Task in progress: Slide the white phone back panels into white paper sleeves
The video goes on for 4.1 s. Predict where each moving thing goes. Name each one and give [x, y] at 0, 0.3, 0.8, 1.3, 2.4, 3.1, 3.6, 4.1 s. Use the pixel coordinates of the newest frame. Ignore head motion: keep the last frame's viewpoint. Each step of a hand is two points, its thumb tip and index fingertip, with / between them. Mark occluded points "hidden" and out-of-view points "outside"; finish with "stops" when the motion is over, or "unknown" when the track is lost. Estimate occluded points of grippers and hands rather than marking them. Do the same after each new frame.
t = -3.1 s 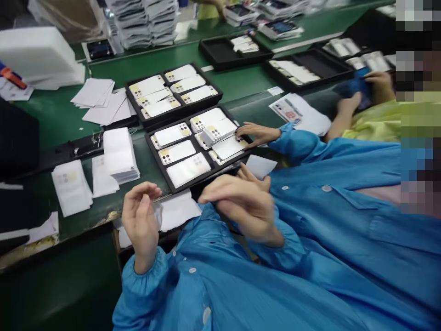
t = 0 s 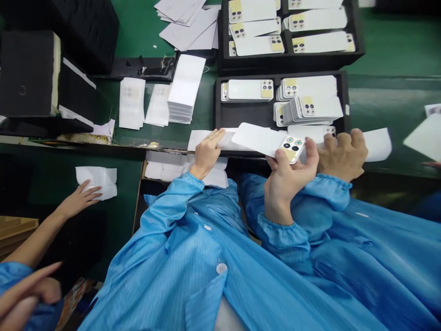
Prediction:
white phone back panel: [267, 142] [266, 149] [261, 142] [251, 144] [229, 148] hidden hidden hidden
white paper sleeve: [214, 140] [214, 140] [214, 140] [225, 144] [223, 151] [152, 111] [157, 120] [157, 120]
left hand: [216, 145]/[232, 127] [224, 142]/[230, 129] [213, 149]/[229, 133] [229, 157]/[239, 128] [230, 157]/[234, 129] [161, 116]/[139, 106] [148, 135]/[138, 129] outside
right hand: [276, 151]/[307, 141] [276, 156]/[301, 145] [272, 146]/[294, 134] [256, 148]/[278, 129] [236, 151]/[239, 143] [221, 168]/[220, 163] [208, 176]/[210, 169] [199, 188]/[200, 179]

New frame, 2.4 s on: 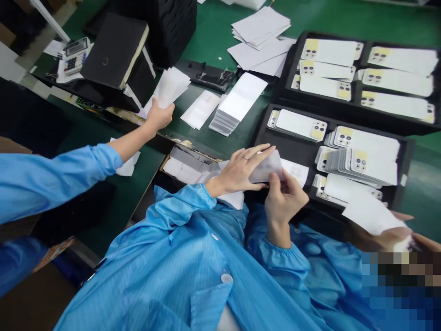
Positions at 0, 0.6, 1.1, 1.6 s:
white paper sleeve: [256, 169] [199, 109] [200, 118] [200, 118]
left hand: [260, 177]/[277, 152] [204, 117]/[188, 101] [186, 129]/[179, 120] [33, 173]/[23, 179]
right hand: [271, 173]/[275, 167] [250, 184]/[249, 179] [232, 187]/[233, 182] [217, 196]/[218, 188]

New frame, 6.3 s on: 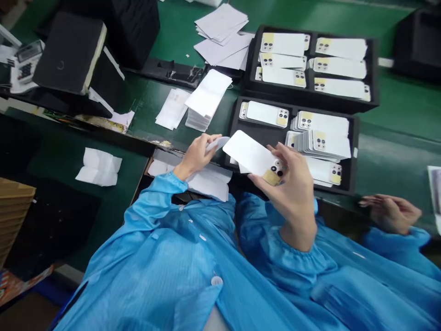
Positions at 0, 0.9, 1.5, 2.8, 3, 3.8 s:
white phone back panel: [254, 157] [257, 170] [253, 168] [234, 167] [234, 163] [231, 156]
white paper sleeve: [216, 144] [212, 153] [211, 157] [213, 159] [213, 157] [230, 155]
left hand: [218, 146]/[215, 143] [223, 163]/[231, 149] [226, 171]/[235, 155] [220, 172]/[237, 153] [219, 174]/[232, 146] [238, 169]/[243, 142]
right hand: [249, 174]/[273, 142] [252, 184]/[265, 166] [250, 179]/[262, 159] [303, 76]/[283, 77] [236, 165]/[235, 140] [222, 176]/[234, 148]

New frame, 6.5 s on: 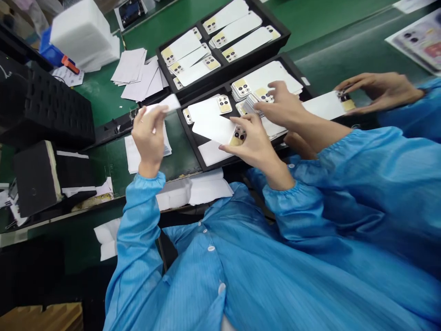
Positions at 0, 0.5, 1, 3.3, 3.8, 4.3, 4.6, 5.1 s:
white phone back panel: [219, 130] [229, 145] [240, 162] [202, 183] hidden hidden hidden hidden
white paper sleeve: [163, 107] [189, 153] [195, 157] [201, 187] [194, 202] [154, 167] [137, 153] [134, 157]
white paper sleeve: hidden hidden hidden hidden hidden hidden [154, 127] [153, 117]
left hand: [166, 114]/[168, 111] [197, 153]/[203, 147] [201, 162]/[206, 159] [209, 192]/[205, 167] [188, 184]/[205, 188] unknown

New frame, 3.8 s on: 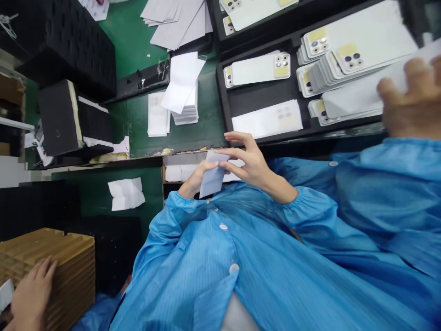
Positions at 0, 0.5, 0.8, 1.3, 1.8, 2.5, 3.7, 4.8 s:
white paper sleeve: [214, 174] [175, 131] [158, 112] stops
white phone back panel: [260, 69] [260, 69] [254, 71] [262, 68] [297, 102] [286, 154] [273, 139] hidden
white paper sleeve: hidden hidden [181, 83] [183, 69] [202, 93] [229, 125] [242, 129] [140, 109]
right hand: [218, 163]/[212, 151] [248, 90]/[252, 70] [262, 89]/[268, 54] [262, 94]/[285, 55] [280, 130]/[310, 98] [286, 171]/[290, 146] [265, 155]/[284, 119] [264, 112]/[276, 74]

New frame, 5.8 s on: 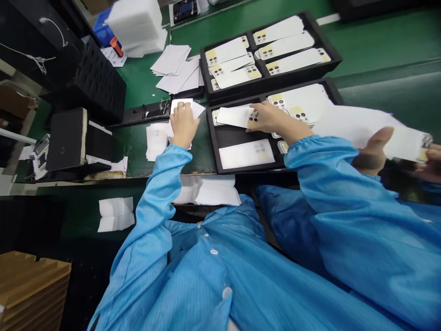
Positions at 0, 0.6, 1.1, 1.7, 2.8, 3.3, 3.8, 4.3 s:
white phone back panel: [238, 117] [241, 115] [262, 166] [260, 169] [247, 166] [244, 158] [235, 167] [224, 158]
white paper sleeve: [187, 109] [221, 135] [215, 151] [214, 153] [219, 156] [224, 155] [220, 162] [221, 159]
left hand: [200, 113]/[195, 106] [223, 137]/[229, 133] [218, 154]/[219, 153] [215, 161]/[223, 159] [229, 172]/[241, 149] [223, 170]/[228, 138] [235, 175]/[237, 150] [229, 163]/[220, 143]
right hand: [245, 131]/[250, 106] [246, 131]/[251, 106] [267, 186]/[286, 155] [272, 185]/[282, 148] [253, 182]/[264, 151] [251, 176]/[260, 145] [238, 182]/[241, 152] [231, 182]/[228, 154]

